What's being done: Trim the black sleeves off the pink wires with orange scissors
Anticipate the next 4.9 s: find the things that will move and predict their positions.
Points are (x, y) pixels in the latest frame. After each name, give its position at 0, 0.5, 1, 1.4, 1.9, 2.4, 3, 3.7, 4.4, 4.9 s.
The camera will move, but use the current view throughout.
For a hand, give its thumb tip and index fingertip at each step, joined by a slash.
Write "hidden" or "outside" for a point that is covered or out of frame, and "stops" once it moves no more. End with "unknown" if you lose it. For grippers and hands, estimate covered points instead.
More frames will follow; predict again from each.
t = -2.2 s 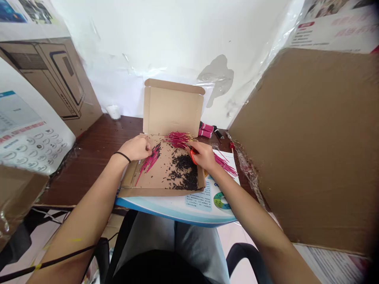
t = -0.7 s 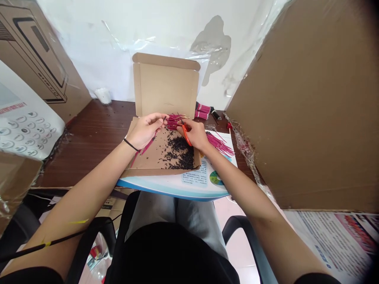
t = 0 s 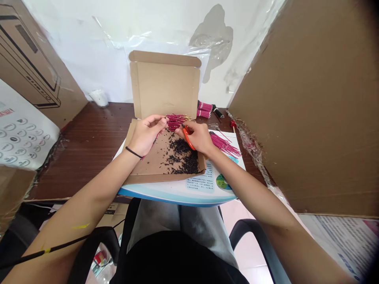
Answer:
pink wire with black sleeve: (165, 123) (171, 129) (171, 129) (169, 137) (172, 138) (167, 133) (171, 130) (168, 130) (166, 129) (164, 129)
left hand: (169, 119)/(167, 120) (176, 128)/(172, 127) (177, 128)/(172, 129) (177, 127)/(175, 129) (180, 131)/(175, 130) (176, 123)/(169, 125) (176, 125)/(171, 127) (173, 129)/(170, 133) (172, 127)/(170, 129) (170, 127)/(168, 132)
right hand: (175, 129)/(180, 132) (174, 131)/(184, 138) (176, 134)/(177, 133) (179, 134)/(179, 136) (178, 131)/(184, 137) (178, 132)/(179, 130) (175, 134)/(181, 139) (172, 137)/(176, 131) (171, 134)/(179, 136) (169, 138)/(175, 136)

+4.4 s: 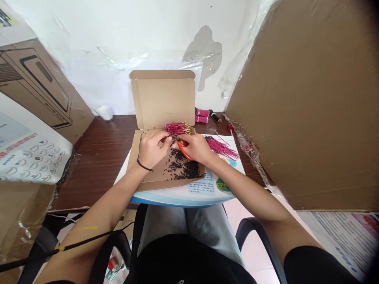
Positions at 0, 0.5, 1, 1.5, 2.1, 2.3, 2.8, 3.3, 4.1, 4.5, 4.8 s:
orange scissors: (182, 148) (181, 148) (180, 153) (182, 148) (182, 148) (182, 147) (182, 148) (182, 148) (185, 145) (190, 139) (189, 141)
left hand: (172, 137)/(171, 138) (170, 137)/(169, 141) (171, 142)/(163, 152) (172, 138)/(170, 141) (173, 138)/(172, 149) (174, 137)/(173, 142) (171, 135)/(169, 144) (173, 137)/(167, 138) (172, 135)/(171, 147) (171, 135)/(170, 145) (176, 139)/(175, 146)
right hand: (171, 143)/(179, 144) (170, 147)/(175, 144) (170, 152)/(171, 143) (171, 146)/(177, 142) (174, 145)/(176, 139) (173, 146)/(177, 140) (173, 146)/(176, 141) (173, 146)/(177, 140) (176, 144)/(177, 136) (182, 135)/(183, 130) (178, 138)/(176, 130)

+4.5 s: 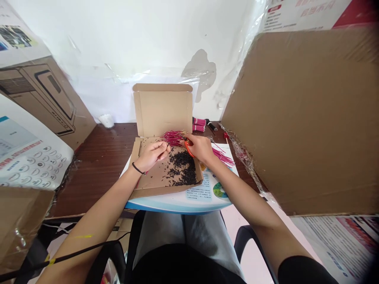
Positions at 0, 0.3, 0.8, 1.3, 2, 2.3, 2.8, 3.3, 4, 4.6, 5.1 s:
orange scissors: (188, 147) (187, 149) (183, 153) (201, 140) (184, 153) (183, 152) (184, 149) (190, 145) (186, 152) stops
left hand: (170, 143)/(169, 152) (175, 146)/(174, 153) (175, 151)/(171, 159) (169, 148)/(167, 155) (174, 153)/(171, 160) (174, 152)/(170, 161) (176, 149)/(172, 157) (168, 146)/(170, 149) (173, 152)/(173, 153) (172, 148)/(170, 147) (173, 150)/(171, 149)
right hand: (180, 142)/(181, 138) (176, 145)/(175, 138) (175, 150)/(172, 141) (198, 133)/(193, 129) (175, 152)/(174, 147) (177, 151)/(179, 149) (175, 148)/(177, 146) (184, 141)/(182, 139) (180, 150)/(179, 143) (182, 150)/(180, 146) (184, 148)/(182, 145)

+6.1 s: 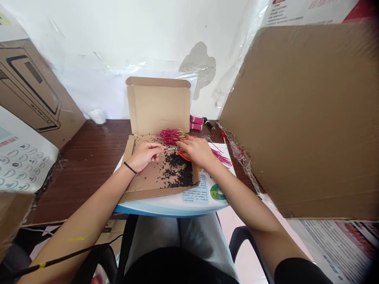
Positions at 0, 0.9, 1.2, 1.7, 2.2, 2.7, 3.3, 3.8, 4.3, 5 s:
left hand: (166, 151)/(167, 150) (168, 150)/(166, 151) (168, 150)/(166, 152) (168, 150)/(165, 153) (168, 149)/(164, 153) (169, 145)/(165, 149) (174, 148)/(165, 151) stops
right hand: (180, 149)/(180, 148) (175, 153)/(180, 149) (176, 150)/(181, 149) (173, 154)/(180, 151) (172, 156)/(181, 152) (172, 151)/(178, 148) (170, 146)/(172, 137) stops

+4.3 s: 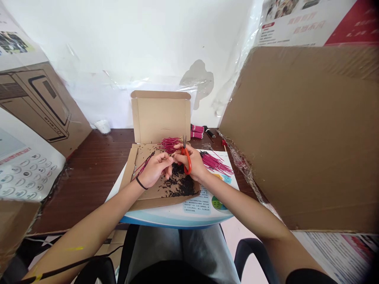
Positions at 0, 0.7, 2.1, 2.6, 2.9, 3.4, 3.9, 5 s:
right hand: (172, 156)/(175, 148) (173, 156)/(174, 148) (175, 162)/(174, 153) (172, 155)/(174, 148) (172, 155)/(175, 147) (176, 161)/(175, 151) (174, 165)/(174, 154) (173, 158)/(171, 152)

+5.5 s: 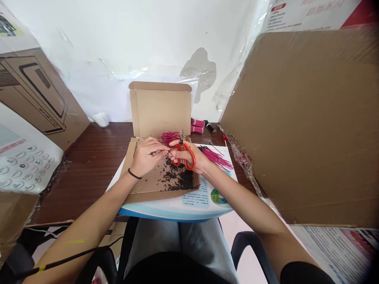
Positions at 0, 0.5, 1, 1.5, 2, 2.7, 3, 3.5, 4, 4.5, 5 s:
orange scissors: (182, 152) (186, 149) (185, 150) (186, 150) (186, 149) (185, 149) (185, 151) (186, 152) (177, 159) (177, 158) (194, 142)
left hand: (168, 150)/(169, 152) (170, 151)/(172, 151) (173, 151)/(171, 153) (174, 151)/(171, 151) (172, 149)/(170, 151) (176, 150)/(172, 153) (176, 150)/(173, 155) (166, 144)/(165, 148) (175, 152)/(170, 158) (174, 158)/(167, 161) (160, 153)/(153, 158)
right hand: (171, 154)/(170, 145) (172, 149)/(173, 141) (171, 150)/(174, 140) (172, 148)/(175, 140) (172, 147)/(175, 139) (172, 149)/(175, 140) (177, 152)/(175, 142) (181, 147)/(178, 141) (172, 155)/(167, 152) (174, 156)/(173, 150) (194, 138)/(193, 131)

